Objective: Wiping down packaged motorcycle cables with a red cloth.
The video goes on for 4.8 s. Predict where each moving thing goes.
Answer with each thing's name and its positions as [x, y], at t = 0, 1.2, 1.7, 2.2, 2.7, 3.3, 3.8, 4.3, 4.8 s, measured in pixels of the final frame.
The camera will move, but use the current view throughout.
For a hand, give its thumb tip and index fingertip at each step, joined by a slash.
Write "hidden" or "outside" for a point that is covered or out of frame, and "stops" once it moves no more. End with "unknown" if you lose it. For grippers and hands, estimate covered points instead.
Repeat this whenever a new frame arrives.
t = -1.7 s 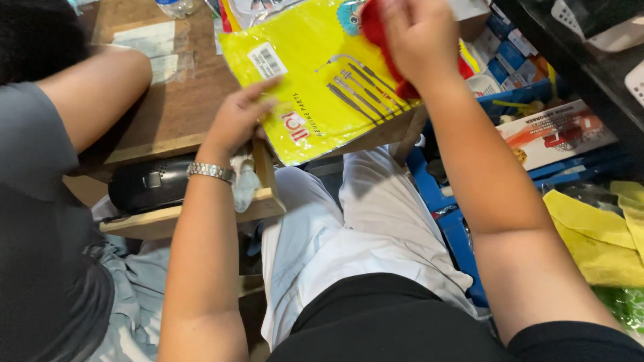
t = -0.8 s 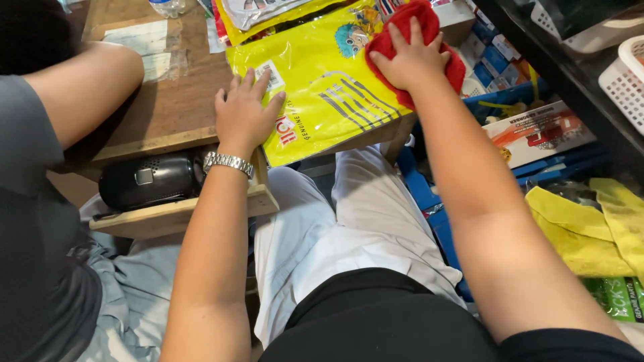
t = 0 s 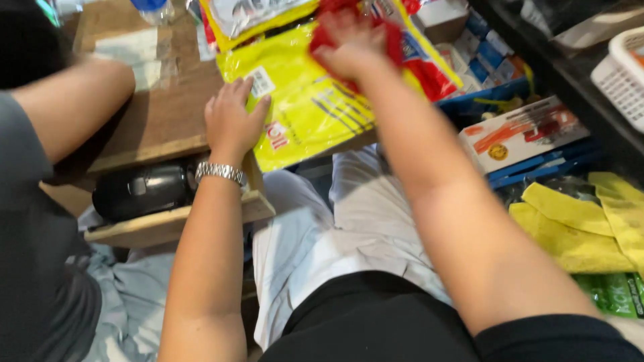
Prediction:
red cloth: [355, 40] [328, 54] [393, 41] [309, 76] [331, 112] [395, 80] [398, 50] [420, 72] [396, 51]
left hand: [265, 100]/[249, 80] [262, 97]/[251, 80] [259, 97]/[248, 77] [253, 88]/[248, 78] [261, 83]/[226, 68] [258, 91]/[235, 73] [261, 93]/[240, 75] stops
right hand: [321, 51]/[325, 15] [295, 65]/[292, 37] [365, 40]/[385, 14] [268, 103]/[272, 66] [307, 150]/[292, 116] [360, 81]/[377, 51] [361, 43]/[378, 15] [376, 56]/[406, 44] [368, 50]/[388, 19]

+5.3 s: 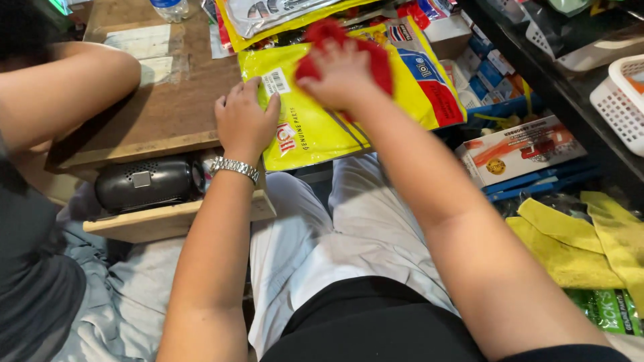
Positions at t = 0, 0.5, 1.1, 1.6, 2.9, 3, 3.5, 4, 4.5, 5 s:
red cloth: [345, 64] [365, 52] [344, 79] [305, 89] [314, 90] [312, 85] [415, 58] [355, 122] [380, 135] [450, 94]
yellow packaged motorcycle cable: [348, 90] [354, 86] [353, 89] [363, 87] [366, 88] [365, 87] [354, 92] [360, 92] [368, 86] [351, 90]
left hand: [275, 95]/[256, 80] [275, 90]/[256, 78] [272, 93]/[257, 79] [270, 92]/[255, 70] [263, 85]/[268, 62] [285, 93]/[281, 69] [292, 103]/[286, 78] [291, 104]/[287, 76] [294, 99]/[290, 71] [289, 97]/[284, 70]
right hand: [301, 81]/[315, 46] [320, 65]/[328, 39] [302, 98]/[316, 64] [273, 103]/[268, 77] [263, 104]/[270, 63] [279, 96]/[282, 54] [360, 57]/[389, 24] [321, 158]/[311, 112] [357, 152]/[339, 134] [458, 116]/[447, 81]

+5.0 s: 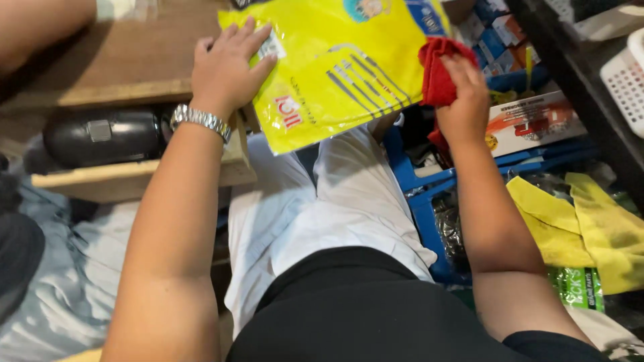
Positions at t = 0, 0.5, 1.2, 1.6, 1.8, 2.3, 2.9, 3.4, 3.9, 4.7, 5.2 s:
red cloth: [445, 74] [335, 110] [432, 73] [427, 77] [427, 77] [429, 77] [428, 86] [426, 99] [427, 101] [353, 115] [354, 117]
left hand: [269, 58]/[266, 26] [271, 54]/[264, 22] [268, 55]/[260, 23] [268, 58]/[261, 27] [268, 58]/[261, 28] [269, 58]/[261, 27] [271, 61]/[263, 30] [270, 62]/[263, 30] [271, 63]/[265, 30] [270, 62]/[264, 28] [255, 45]/[239, 12]
right hand: [449, 99]/[444, 58] [318, 130]/[300, 104] [422, 80]/[422, 64] [421, 85]/[422, 67] [422, 86]/[422, 67] [424, 88]/[424, 66] [425, 95]/[427, 74] [422, 111]/[430, 83] [421, 110]/[431, 85] [335, 135]/[324, 109] [338, 128]/[324, 105]

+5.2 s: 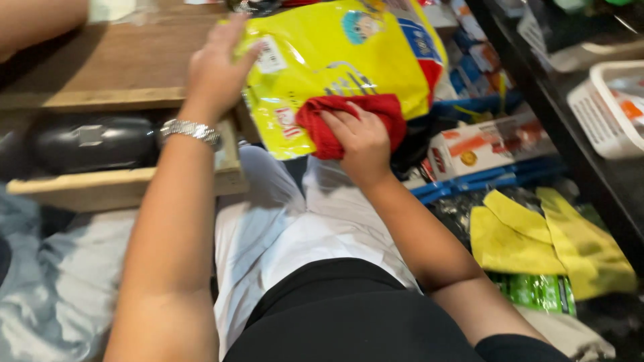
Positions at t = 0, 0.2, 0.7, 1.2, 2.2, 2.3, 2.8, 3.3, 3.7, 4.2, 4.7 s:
red cloth: [352, 123] [350, 125] [352, 134] [352, 135] [353, 136] [359, 130] [491, 125] [386, 139] [384, 144] [426, 77] [376, 84]
yellow packaged motorcycle cable: [340, 70] [334, 74] [337, 81] [339, 82] [339, 83] [339, 78] [421, 52] [339, 72] [337, 80] stops
left hand: [257, 48]/[242, 14] [215, 24]/outside [168, 26]/outside [187, 34]/[222, 43] [189, 36]/[223, 51] [185, 35]/[220, 46] [181, 33]/[203, 21] [194, 29]/[210, 17] [260, 65]/[261, 51] [259, 73]/[257, 55] [260, 72]/[259, 53]
right hand: [336, 133]/[324, 110] [335, 135]/[325, 113] [338, 146]/[326, 120] [338, 148]/[326, 123] [343, 153]/[328, 124] [336, 151]/[339, 120] [524, 77]/[528, 78] [406, 108]/[397, 110] [404, 107]/[398, 112] [384, 84]/[419, 40] [336, 84]/[335, 59]

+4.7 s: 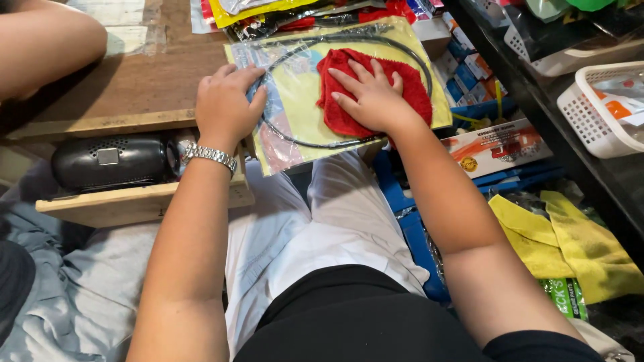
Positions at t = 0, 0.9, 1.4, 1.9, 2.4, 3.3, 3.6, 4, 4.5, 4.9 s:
red cloth: [374, 93] [375, 76] [374, 77] [374, 76] [374, 75] [374, 71] [383, 58] [400, 63] [331, 84] [317, 73]
right hand: [335, 96]/[334, 72] [334, 78]/[336, 55] [333, 77]/[335, 56] [334, 77]/[336, 56] [333, 77]/[336, 55] [335, 72]/[337, 50] [347, 58]/[353, 33] [366, 42]/[382, 42] [290, 85]/[296, 59] [273, 71]/[282, 39]

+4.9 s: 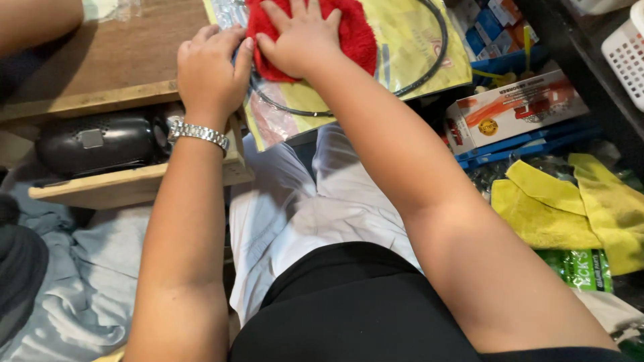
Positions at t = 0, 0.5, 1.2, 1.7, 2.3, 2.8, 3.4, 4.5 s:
red cloth: [312, 36] [388, 8] [359, 11] [287, 35] [284, 38] [281, 31] [405, 5] [403, 10]
left hand: [250, 42]/[243, 32] [250, 49]/[242, 36] [250, 58]/[244, 45] [229, 38]/[231, 57] [216, 31]/[216, 36] [236, 39]/[228, 31] [241, 51]/[237, 42] [240, 52]/[236, 41]
right hand: [262, 36]/outside outside [311, 13]/outside [242, 41]/[239, 15] [243, 53]/[229, 28] [243, 39]/[236, 24] outside [389, 3]/outside

